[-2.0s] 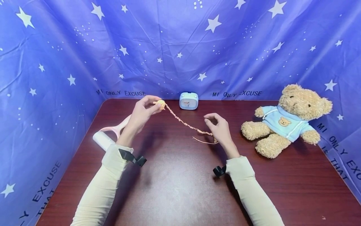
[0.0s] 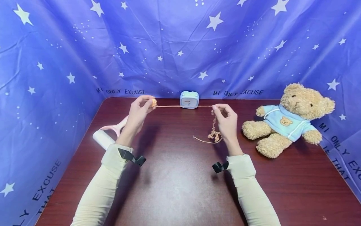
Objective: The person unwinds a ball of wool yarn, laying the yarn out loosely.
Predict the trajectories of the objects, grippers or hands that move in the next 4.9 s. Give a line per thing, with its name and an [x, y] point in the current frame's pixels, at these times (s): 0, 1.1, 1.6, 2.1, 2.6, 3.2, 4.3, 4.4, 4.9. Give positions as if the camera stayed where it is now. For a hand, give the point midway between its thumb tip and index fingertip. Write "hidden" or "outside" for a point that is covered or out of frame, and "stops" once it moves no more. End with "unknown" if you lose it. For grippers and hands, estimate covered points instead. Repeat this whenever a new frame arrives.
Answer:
small ball of orange yarn: [153, 104] [147, 101] [143, 100] [144, 99] [153, 102] [160, 104] [159, 108] stops
left hand: [155, 99] [154, 100] [142, 95] [147, 95] [154, 98] [161, 101] [160, 104] [159, 104] [164, 106]
right hand: [217, 107] [248, 103] [253, 104] [237, 113] [220, 127] [200, 119] [193, 110] [197, 109] [211, 105]

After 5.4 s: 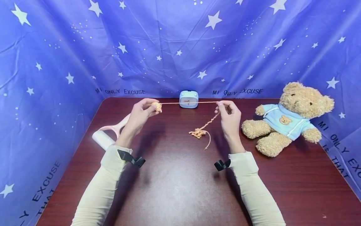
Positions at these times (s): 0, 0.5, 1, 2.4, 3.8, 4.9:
small ball of orange yarn: [157, 107] [151, 104] [148, 102] [155, 102] [161, 109] [153, 107]
left hand: [160, 104] [153, 100] [150, 99] [155, 99] [165, 107] [156, 104]
right hand: [222, 102] [228, 102] [234, 102] [211, 126] [190, 109] [242, 101]

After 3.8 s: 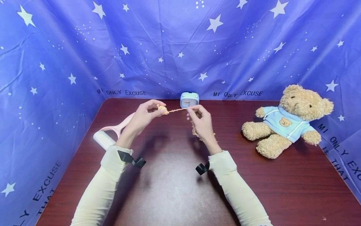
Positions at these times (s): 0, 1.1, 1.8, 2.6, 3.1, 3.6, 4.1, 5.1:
small ball of orange yarn: [162, 110] [154, 107] [150, 101] [159, 104] [164, 106] [165, 108] [162, 109] [151, 104]
left hand: [167, 108] [157, 105] [153, 99] [162, 104] [168, 104] [167, 108] [166, 107] [155, 99]
right hand: [191, 110] [243, 103] [231, 112] [212, 126] [186, 121] [175, 123] [202, 111] [230, 106]

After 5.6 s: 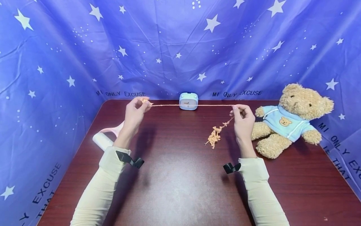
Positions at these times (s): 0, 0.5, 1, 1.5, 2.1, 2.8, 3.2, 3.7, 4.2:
small ball of orange yarn: [146, 101] [152, 103] [158, 106] [163, 108] [162, 109] [165, 110] [163, 113] [158, 110] [159, 113]
left hand: [151, 100] [153, 102] [161, 103] [164, 104] [162, 106] [168, 110] [169, 113] [162, 109] [165, 114]
right hand: [237, 106] [221, 121] [211, 130] [182, 123] [185, 116] [203, 110] [207, 109] [228, 104] [237, 103]

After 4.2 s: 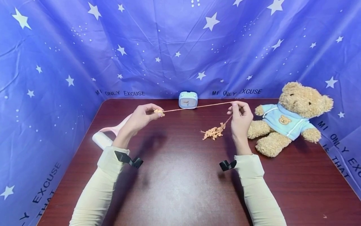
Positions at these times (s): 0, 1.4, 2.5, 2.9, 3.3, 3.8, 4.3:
small ball of orange yarn: [159, 112] [140, 97] [155, 101] [157, 101] [153, 103] [152, 104] [156, 103]
left hand: [165, 113] [145, 96] [159, 101] [161, 100] [159, 102] [153, 99] [156, 100]
right hand: [236, 102] [241, 105] [207, 122] [183, 119] [181, 118] [201, 112] [208, 113]

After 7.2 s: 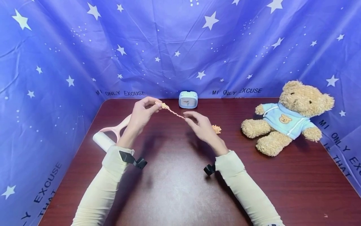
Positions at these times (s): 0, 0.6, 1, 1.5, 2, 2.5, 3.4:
small ball of orange yarn: [164, 105] [157, 102] [153, 102] [151, 99] [148, 100] [151, 100] [155, 103]
left hand: [163, 103] [156, 99] [152, 99] [148, 97] [145, 98] [153, 99] [155, 98]
right hand: [187, 116] [191, 117] [213, 110] [231, 107] [236, 106] [230, 111] [213, 120]

